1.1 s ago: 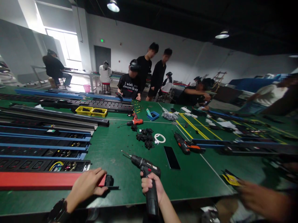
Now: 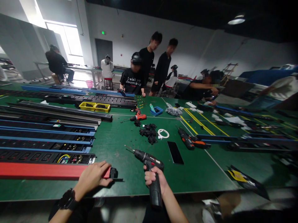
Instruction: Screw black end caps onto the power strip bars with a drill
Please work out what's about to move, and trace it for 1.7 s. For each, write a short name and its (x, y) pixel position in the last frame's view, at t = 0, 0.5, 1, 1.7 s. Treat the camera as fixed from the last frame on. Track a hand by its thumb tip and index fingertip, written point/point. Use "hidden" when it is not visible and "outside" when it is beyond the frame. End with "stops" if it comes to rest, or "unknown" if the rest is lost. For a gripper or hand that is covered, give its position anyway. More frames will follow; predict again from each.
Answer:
black cordless drill: (152, 170) (152, 169) (152, 170) (140, 169)
right hand: (152, 169)/(146, 168) (152, 170)/(146, 168) (152, 170)/(144, 169) (146, 179)/(143, 165)

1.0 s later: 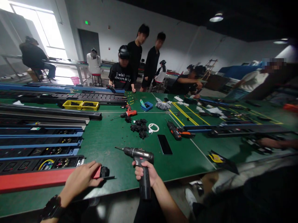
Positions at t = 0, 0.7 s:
black cordless drill: (142, 164) (131, 164)
right hand: (142, 164)/(135, 164) (137, 173)/(134, 160)

